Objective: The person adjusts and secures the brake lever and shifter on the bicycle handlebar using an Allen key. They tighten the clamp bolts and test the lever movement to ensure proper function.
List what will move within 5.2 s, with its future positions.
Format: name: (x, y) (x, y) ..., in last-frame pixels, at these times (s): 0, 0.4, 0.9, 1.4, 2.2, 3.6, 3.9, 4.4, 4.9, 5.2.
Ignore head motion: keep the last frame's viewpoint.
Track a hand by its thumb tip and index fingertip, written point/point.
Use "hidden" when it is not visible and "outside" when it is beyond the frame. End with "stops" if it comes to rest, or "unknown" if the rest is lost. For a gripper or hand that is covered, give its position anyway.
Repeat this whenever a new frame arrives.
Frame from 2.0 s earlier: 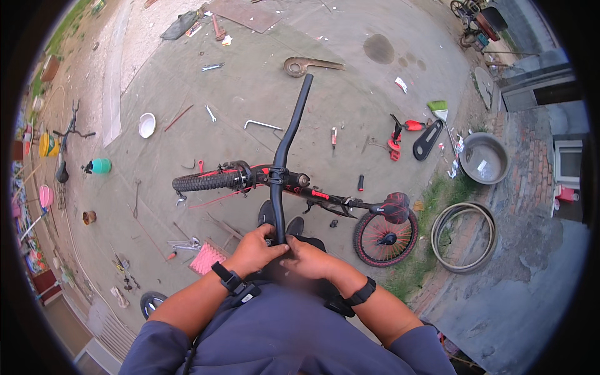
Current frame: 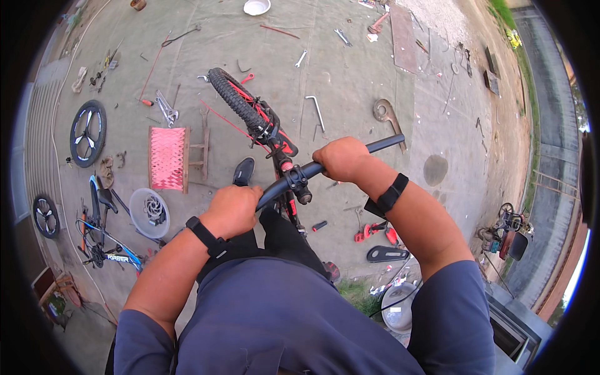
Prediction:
black folding Allen key set: hidden hidden hidden hidden hidden hidden hidden (164, 219) (186, 214) (204, 208)
left hand: (248, 213)/(252, 199) (244, 211)/(250, 201) (229, 232)/(223, 219) (212, 244)/(206, 237) (190, 217)/(191, 204) (187, 221)/(185, 210) (189, 227)/(183, 215) (164, 225)/(164, 211) (194, 195)/(202, 191) (218, 180)/(220, 182)
right hand: (329, 171)/(324, 168) (325, 173)/(323, 166) (324, 173)/(322, 163) (365, 144)/(373, 139) (366, 168)/(376, 164) (281, 179)/(287, 169) (279, 174)/(278, 173) (275, 175)/(275, 174) (270, 178)/(273, 173) (270, 178)/(273, 173)

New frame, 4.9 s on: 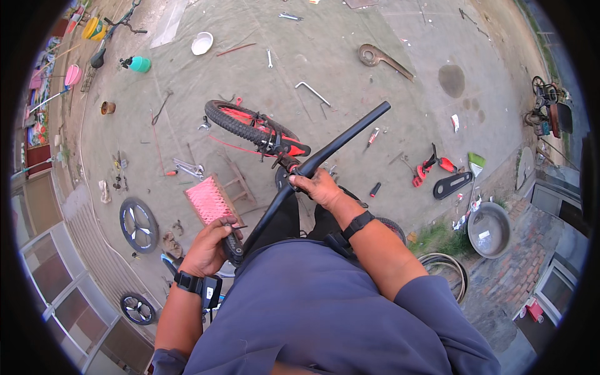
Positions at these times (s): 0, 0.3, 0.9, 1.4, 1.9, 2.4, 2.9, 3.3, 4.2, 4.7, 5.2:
black folding Allen key set: (232, 246) (243, 234) (245, 201) (260, 189) (260, 188) (260, 173) (267, 161) (250, 183) (260, 172) (251, 173) (252, 185)
left hand: (230, 229)/(238, 221) (242, 207)/(246, 207) (250, 185)/(253, 185) (266, 168)/(266, 179) (269, 170)/(266, 180) (268, 185)/(263, 163) (261, 159)/(280, 152) (263, 178)/(253, 166) (265, 182)/(266, 166) (261, 181)/(259, 162) (266, 180)/(257, 171)

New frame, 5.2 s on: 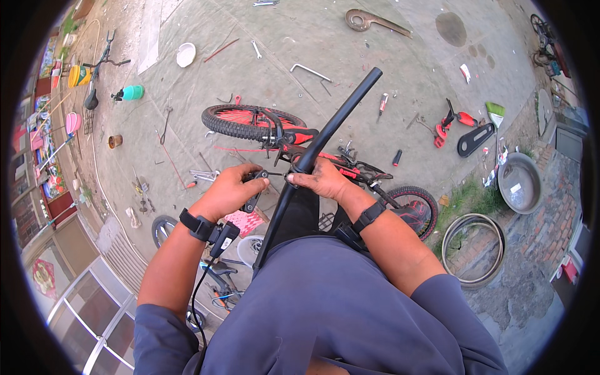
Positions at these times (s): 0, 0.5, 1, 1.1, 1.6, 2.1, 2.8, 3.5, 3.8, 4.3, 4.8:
black folding Allen key set: (255, 188) (256, 188) (259, 182) (259, 173) (263, 173) (260, 167) (255, 160) (263, 154) (264, 154) (259, 161) (258, 160)
left hand: (267, 182)/(259, 173) (268, 180)/(261, 174) (270, 182)/(255, 168) (267, 186)/(258, 165) (256, 183)/(272, 163) (261, 172)/(271, 159) (246, 166)/(240, 151) (261, 166)/(250, 135) (255, 172)/(251, 131) (257, 158)/(244, 152) (256, 167)/(248, 145)
right hand: (288, 180)/(293, 166) (288, 180)/(293, 165) (288, 180)/(293, 167) (288, 179)/(293, 168) (305, 183)/(318, 172) (261, 181)/(256, 132) (269, 178)/(261, 156) (265, 182)/(262, 152) (265, 183)/(262, 148) (262, 180)/(265, 159) (263, 184)/(266, 155)

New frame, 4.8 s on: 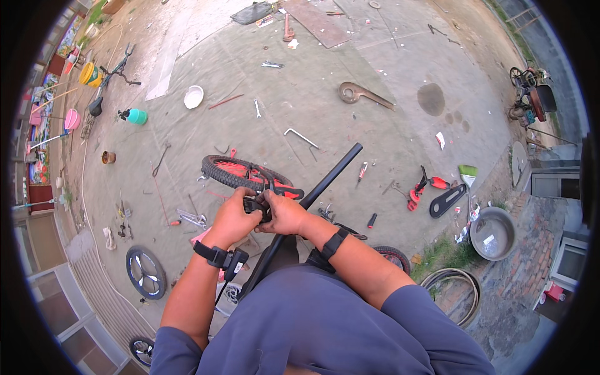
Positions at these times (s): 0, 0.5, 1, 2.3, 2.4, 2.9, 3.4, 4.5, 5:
left hand: (256, 212)/(250, 194) (255, 212)/(248, 194) (254, 215)/(250, 193) (256, 216)/(255, 193) (256, 216)/(254, 193) (256, 213)/(249, 197) (258, 209)/(259, 202) (256, 207)/(244, 200) (257, 213)/(257, 194)

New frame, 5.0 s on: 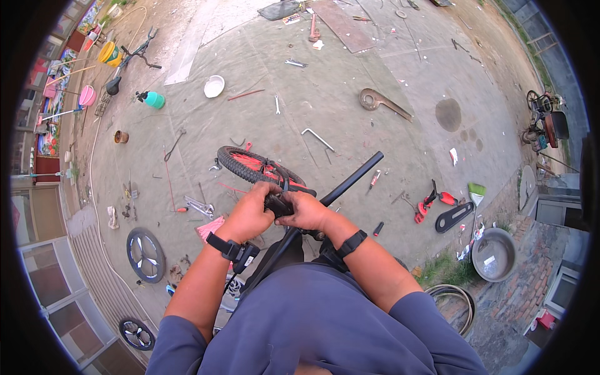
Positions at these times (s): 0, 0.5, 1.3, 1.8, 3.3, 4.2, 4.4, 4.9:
red and black bicycle: (306, 198) (306, 199) (305, 198) (306, 199) (300, 206) stops
left hand: (273, 209)/(274, 190) (274, 206)/(267, 194) (272, 201)/(261, 191) (265, 209)/(276, 190) (270, 209)/(270, 190) (273, 209)/(270, 193) (268, 216)/(276, 197) (275, 201)/(264, 196)
right hand: (276, 224)/(281, 207) (276, 224)/(282, 203) (278, 220)/(285, 205) (274, 219)/(281, 203) (290, 211)/(283, 201) (283, 220)/(282, 204) stops

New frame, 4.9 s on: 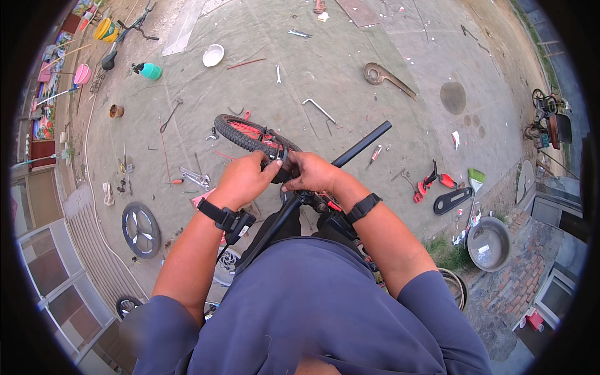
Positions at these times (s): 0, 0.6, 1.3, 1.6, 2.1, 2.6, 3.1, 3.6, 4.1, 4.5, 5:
black folding Allen key set: (278, 172) (281, 175) (274, 176) (281, 174) (280, 176) (280, 178) (280, 180) (268, 175) (278, 177) (276, 175) (267, 181)
left hand: (275, 168)/(263, 163) (278, 181)/(286, 165) (272, 181)/(274, 164) (272, 179)/(278, 161) (276, 172)/(264, 166) (266, 182)/(280, 167) (278, 169)/(268, 175) (272, 179)/(266, 171) (265, 183)/(278, 165) (269, 180)/(272, 165) (274, 182)/(265, 176)
right hand: (285, 189)/(289, 172) (281, 194)/(278, 179) (282, 194)/(275, 173) (281, 189)/(279, 172) (283, 196)/(287, 175) (281, 195)/(282, 181) (283, 196)/(284, 183) (293, 193)/(286, 187) (309, 185)/(309, 178) (311, 186)/(315, 178) (312, 185)/(319, 179)

